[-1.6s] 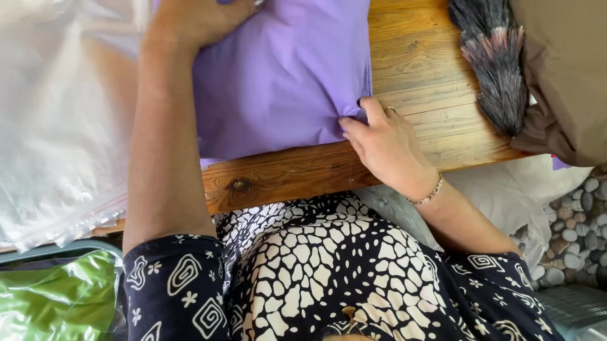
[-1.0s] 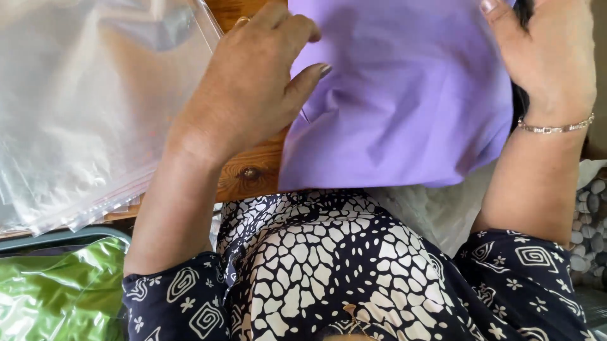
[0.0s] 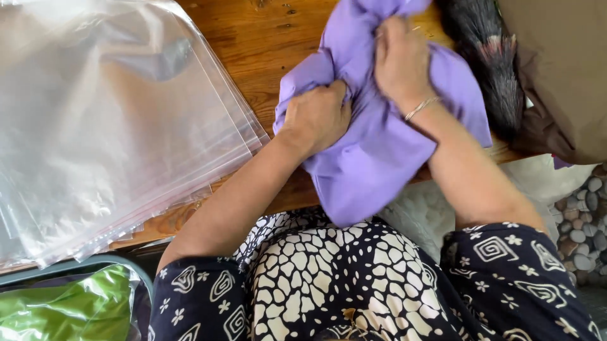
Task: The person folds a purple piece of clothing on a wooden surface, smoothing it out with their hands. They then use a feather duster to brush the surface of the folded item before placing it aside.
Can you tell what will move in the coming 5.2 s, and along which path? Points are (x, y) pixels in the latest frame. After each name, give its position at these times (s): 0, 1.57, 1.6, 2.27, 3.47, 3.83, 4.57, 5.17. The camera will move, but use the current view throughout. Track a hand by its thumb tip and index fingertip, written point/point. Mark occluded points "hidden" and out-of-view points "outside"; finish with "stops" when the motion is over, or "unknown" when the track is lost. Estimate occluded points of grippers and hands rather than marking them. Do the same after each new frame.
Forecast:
purple fabric cushion: (375, 109) (359, 106) (359, 108) (328, 122) (331, 140) (366, 117) (351, 117) (378, 90)
left hand: (347, 108)/(337, 112) (328, 78)/(292, 103) (328, 73)/(290, 95) (348, 89)/(315, 83) (332, 100)/(327, 67) (300, 39)/(280, 34) (298, 38)/(295, 27) (282, 113)/(264, 97)

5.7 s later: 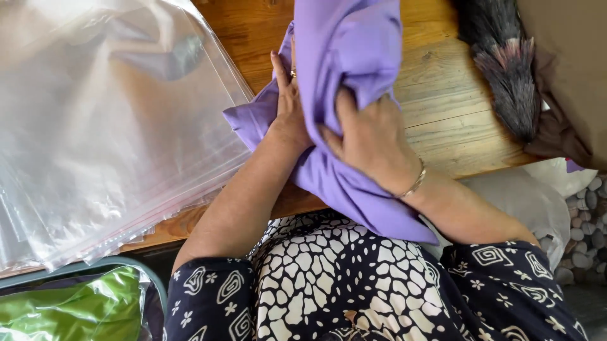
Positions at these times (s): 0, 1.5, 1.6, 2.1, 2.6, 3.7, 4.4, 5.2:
purple fabric cushion: (340, 114) (347, 90) (349, 83) (351, 91) (357, 89) (362, 92) (374, 98) (371, 91)
left hand: (345, 110)/(337, 54) (351, 107)/(346, 68) (359, 109)/(345, 73) (387, 117)/(361, 62) (385, 120)/(356, 83) (373, 105)/(360, 69) (393, 143)/(375, 128) (372, 162)/(373, 127)
right hand: (329, 109)/(349, 92) (359, 126)/(359, 104) (405, 80)/(406, 66) (434, 56)/(448, 70) (448, 50)/(461, 38) (397, 138)/(395, 101) (424, 168)/(419, 150) (444, 107)/(472, 123)

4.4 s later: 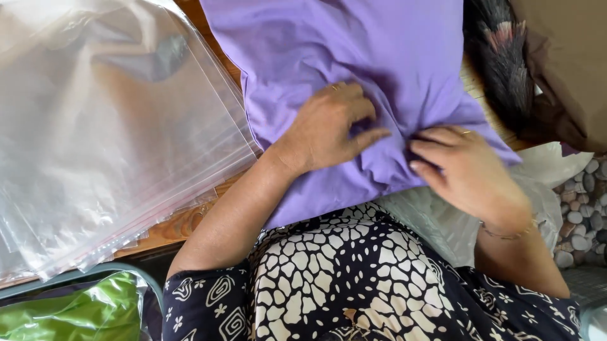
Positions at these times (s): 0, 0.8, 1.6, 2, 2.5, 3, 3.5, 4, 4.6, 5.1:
purple fabric cushion: (360, 90) (357, 83) (352, 81) (349, 80) (351, 96) (336, 98) (330, 98) (329, 99) (325, 97) (324, 102)
left hand: (382, 134)/(363, 121) (361, 155)/(361, 120) (350, 101)/(337, 89) (368, 167)/(361, 141) (369, 160)/(385, 129) (385, 156)/(373, 91) (387, 130)/(345, 120) (389, 130)/(346, 116) (371, 104)/(361, 55) (377, 120)/(370, 73)
right hand: (415, 159)/(410, 140) (432, 95)/(461, 110) (397, 147)/(400, 124) (412, 134)/(406, 116) (457, 118)/(445, 86) (392, 97)/(399, 78) (426, 51)/(434, 54) (423, 65)/(418, 64) (387, 93)/(392, 86) unknown

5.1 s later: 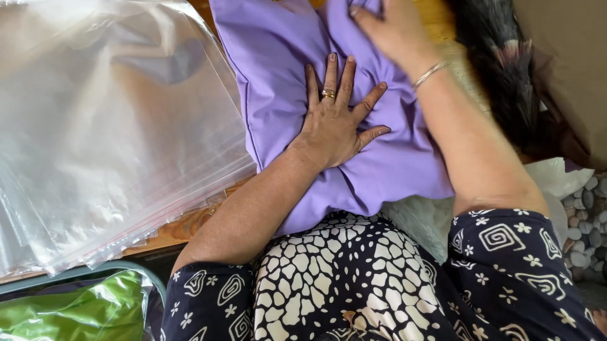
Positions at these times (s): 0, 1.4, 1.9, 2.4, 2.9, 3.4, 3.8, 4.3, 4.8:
left hand: (389, 129)/(383, 84) (385, 129)/(370, 96) (387, 129)/(372, 102) (387, 125)/(372, 93) (386, 128)/(375, 96) (386, 126)/(372, 94) (386, 119)/(377, 79) (383, 115)/(366, 75) (382, 113)/(364, 67)

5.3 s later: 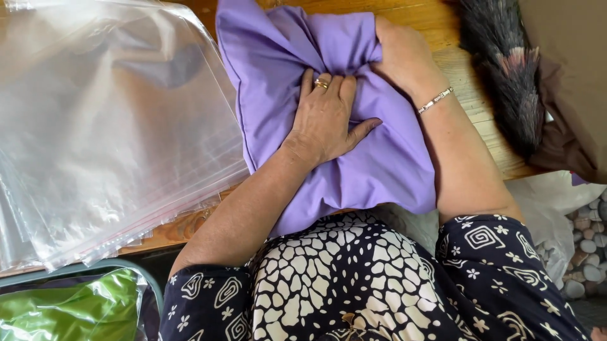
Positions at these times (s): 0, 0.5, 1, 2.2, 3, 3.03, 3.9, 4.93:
purple fabric cushion: (327, 114) (331, 108) (337, 114) (343, 123) (345, 116) (346, 116) (342, 120) (337, 127)
left hand: (382, 120)/(351, 81) (383, 117)/(370, 80) (386, 119)/(360, 122) (392, 134)/(382, 103) (400, 136)/(394, 90) (400, 136)/(395, 92) (404, 144)/(374, 137) (359, 101)/(331, 26)
right hand: (378, 46)/(379, 38) (386, 42)/(389, 10) (383, 51)/(384, 39) (341, 84)/(347, 69) (365, 44)/(372, 31) (364, 44)/(371, 31) (358, 45)/(368, 34) (355, 89)/(378, 73)

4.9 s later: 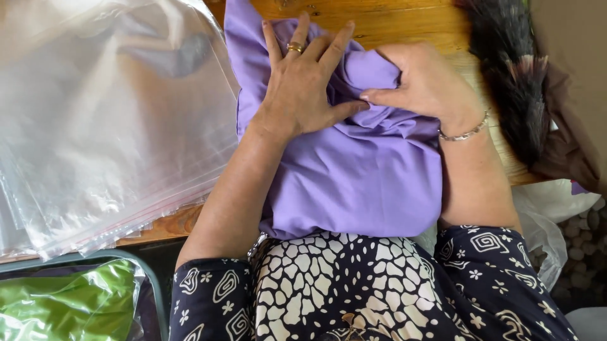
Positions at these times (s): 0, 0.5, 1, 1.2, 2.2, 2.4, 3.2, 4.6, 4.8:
purple fabric cushion: (343, 128) (333, 112) (374, 96) (371, 91) (350, 107) (350, 103) (354, 108) (352, 112) (362, 116)
left hand: (367, 103)/(344, 26) (295, 44)/(281, 45) (299, 64)/(247, 36) (344, 57)/(302, 14) (359, 104)/(354, 58) (362, 109)/(354, 59) (365, 108)/(363, 64) (376, 126)/(365, 69) (371, 178)/(373, 84)
right hand: (364, 90)/(387, 76) (402, 136)/(425, 83) (417, 30)/outside (374, 73)/(396, 20) (349, 167)/(355, 115) (384, 132)/(403, 87) (362, 204)/(380, 199) (395, 174)/(396, 132) (391, 129)/(401, 90)

